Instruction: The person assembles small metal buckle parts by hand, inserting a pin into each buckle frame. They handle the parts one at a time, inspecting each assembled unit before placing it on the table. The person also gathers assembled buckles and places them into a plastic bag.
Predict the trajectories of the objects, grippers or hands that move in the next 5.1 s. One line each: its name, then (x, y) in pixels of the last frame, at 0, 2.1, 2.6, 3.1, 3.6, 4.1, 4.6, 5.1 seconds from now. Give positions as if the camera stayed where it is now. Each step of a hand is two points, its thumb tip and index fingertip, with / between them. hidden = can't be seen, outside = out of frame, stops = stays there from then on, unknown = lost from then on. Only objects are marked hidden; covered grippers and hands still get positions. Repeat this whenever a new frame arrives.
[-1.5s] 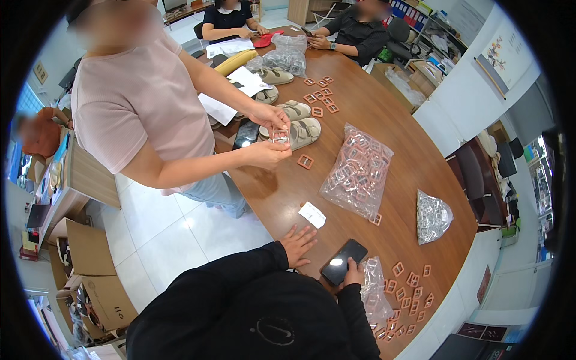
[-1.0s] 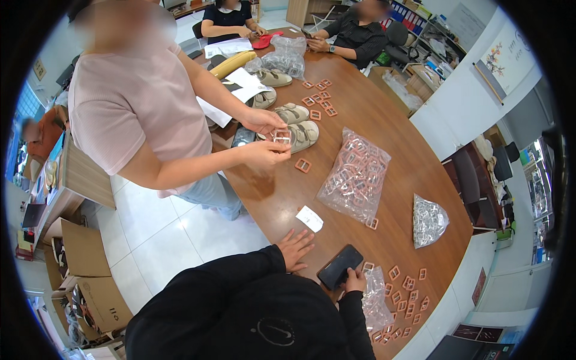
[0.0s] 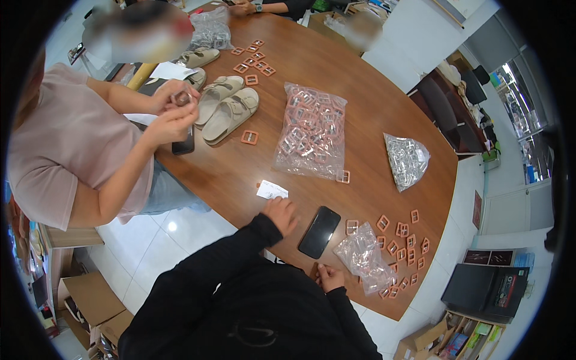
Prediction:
pink square buckle frame: hidden (344, 240) (341, 236) (333, 234) (335, 248) (342, 259) (347, 248) (341, 246)
silver metal buckle insert: hidden (344, 240) (341, 238) (338, 243) (335, 248) (342, 259) (347, 248) (341, 246)
left hand: (297, 218)/(295, 206) (328, 240)/(334, 241) (335, 241)/(337, 239) (324, 246)/(326, 240) (320, 250)/(326, 248) (331, 258)/(335, 257) (336, 250)/(338, 251) (332, 241)/(332, 242)
right hand: (321, 263)/(318, 274) (361, 236)/(352, 231) (349, 249)/(351, 244) (334, 250)/(340, 247) (348, 237)/(334, 240) (356, 242)/(340, 246) (363, 235)/(341, 242) (359, 252)/(347, 247)

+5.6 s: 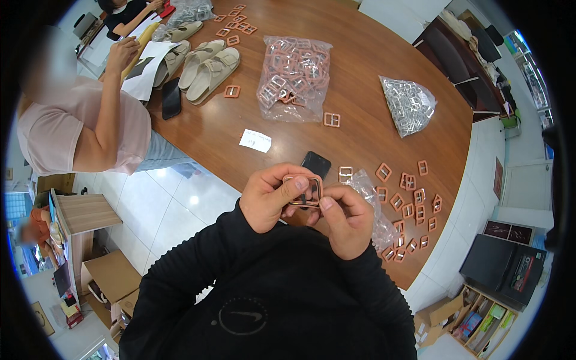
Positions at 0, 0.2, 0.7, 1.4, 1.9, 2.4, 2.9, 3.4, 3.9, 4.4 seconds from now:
pink square buckle frame: (303, 191) (306, 188) (313, 191) (311, 186) (313, 190) (317, 188) (326, 191) (325, 198) (320, 199) (317, 202)
silver metal buckle insert: (303, 191) (306, 188) (313, 191) (311, 186) (313, 190) (317, 188) (326, 191) (325, 198) (320, 199) (317, 202)
left hand: (304, 180)/(313, 180) (308, 181)/(315, 170) (306, 180)/(313, 171) (299, 171)/(307, 171) (302, 175)/(309, 174) (302, 177)/(308, 173) (305, 179)/(315, 177) (306, 185)/(316, 190) (299, 192)/(311, 193) (295, 198)/(306, 201)
right hand: (324, 199)/(315, 198) (324, 199)/(316, 197) (341, 190)/(323, 193) (331, 194)/(323, 189) (330, 197)/(323, 191) (338, 192)/(331, 185) (345, 186)/(335, 174) (339, 182)/(331, 173) (332, 182)/(323, 174) (329, 183)/(319, 176)

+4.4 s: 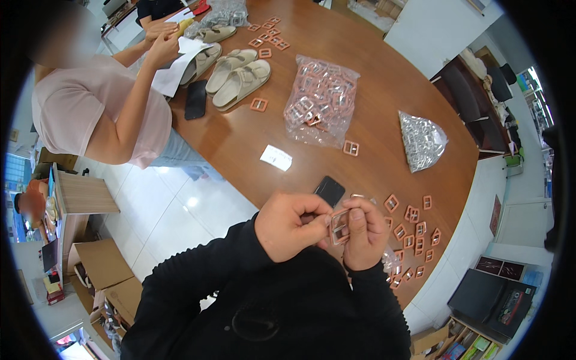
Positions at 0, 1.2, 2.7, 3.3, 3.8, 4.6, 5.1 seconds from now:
pink square buckle frame: (341, 227) (329, 221) (345, 218) (344, 215) (338, 209) (337, 220) (337, 224)
silver metal buckle insert: (341, 227) (329, 221) hidden hidden (338, 209) (337, 220) (337, 224)
left hand: (323, 221)/(331, 225) (318, 206)/(322, 215) (341, 218)/(339, 213) (340, 220)/(339, 214) (332, 209)/(335, 211) (326, 216)/(329, 217) (325, 223)/(330, 218)
right hand: (355, 211)/(345, 204) (343, 206)/(332, 202) (360, 204)/(348, 212) (359, 205)/(347, 213) (352, 195)/(342, 207) (348, 197)/(339, 212) (349, 202)/(342, 217)

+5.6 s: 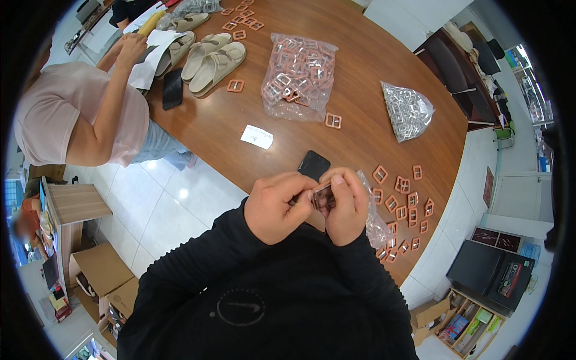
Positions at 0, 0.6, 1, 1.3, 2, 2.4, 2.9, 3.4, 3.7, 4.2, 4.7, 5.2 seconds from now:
pink square buckle frame: (323, 196) (319, 191) (321, 192) (323, 196) (314, 188) (300, 190) (289, 191) (290, 195) (292, 203) (296, 206) (301, 192) (312, 180)
silver metal buckle insert: (323, 196) (319, 191) (321, 192) (323, 195) (314, 188) (300, 190) (289, 191) (290, 195) (292, 203) (296, 206) (299, 191) (304, 180)
left hand: (308, 196)/(314, 189) (308, 180)/(311, 192) (307, 179)/(313, 196) (311, 185)/(315, 198) (299, 187)/(308, 184) (285, 169)/(296, 184) (277, 155)/(281, 181) (291, 153)/(288, 184) (294, 157)/(290, 192) (292, 157)/(294, 195) (290, 159)/(304, 176) (306, 196)/(312, 168)
right hand: (336, 174)/(326, 189) (337, 175)/(321, 185) (338, 177)/(321, 189) (341, 180)/(324, 193) (332, 178)/(320, 170) (318, 185)/(305, 186) (305, 193)/(295, 189) (292, 203)/(291, 183) (298, 208)/(297, 194) (307, 206)/(300, 192) (314, 189)/(308, 176) (318, 178)/(324, 170)

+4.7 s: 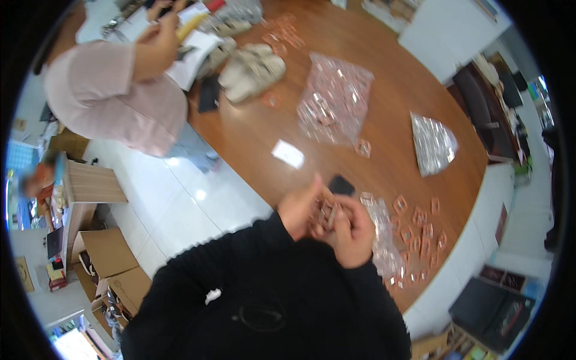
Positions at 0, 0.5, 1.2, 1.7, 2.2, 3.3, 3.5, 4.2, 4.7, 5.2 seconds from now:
pink square buckle frame: (328, 214) (337, 206) (351, 204) (341, 200) (341, 193) (329, 186) stops
silver metal buckle insert: (326, 213) (329, 204) (304, 175) (266, 126) (256, 121) (268, 137) (268, 130) (255, 119) (252, 135) (249, 146)
left hand: (322, 182)/(332, 200) (332, 218)/(341, 193) (319, 192)/(326, 161) (259, 129)/(272, 108) (241, 118)/(262, 109) (252, 131)/(272, 130) (251, 128)/(273, 126) (249, 124)/(259, 117) (256, 148)/(256, 145) (260, 160)/(261, 154)
right hand: (340, 214)/(336, 200) (344, 203)/(351, 196) (366, 200)/(368, 191) (360, 199)/(357, 190) (355, 200)/(351, 190) (344, 196)/(338, 192) (342, 194)/(337, 190) (343, 193)/(340, 190) (343, 194)/(339, 191) (339, 190)/(336, 187)

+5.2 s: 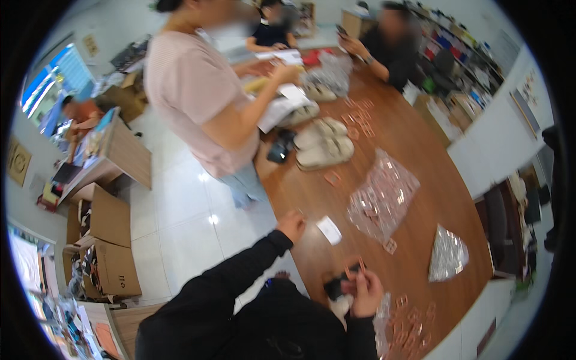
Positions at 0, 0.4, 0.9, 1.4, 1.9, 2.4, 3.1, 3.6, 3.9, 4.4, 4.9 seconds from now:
pink square buckle frame: (355, 270) (343, 256) (341, 257) (341, 257) hidden hidden hidden hidden hidden hidden hidden
pink buckle with metal insert: hidden hidden (369, 213) (368, 221) (350, 254) (352, 253) (350, 260) (350, 259) (354, 265) (358, 267) (360, 267)
left hand: (302, 224)/(304, 218) (322, 251)/(323, 248) (316, 258)/(314, 258) (316, 255)/(315, 257) (345, 243)/(346, 249) (347, 241)/(349, 247) (359, 241)/(352, 260) (361, 240)/(352, 260) (368, 244)/(355, 263) (372, 245)/(360, 265) (375, 248)/(363, 267)
right hand: (361, 274)/(360, 271) (349, 257)/(349, 256) (369, 221)/(371, 222) (372, 225)/(368, 227) (363, 257)/(360, 258) (365, 259)/(359, 251) (363, 260)/(357, 253) (364, 259)/(359, 253) (369, 261)/(364, 257) (377, 263)/(370, 258) (379, 264)/(372, 258)

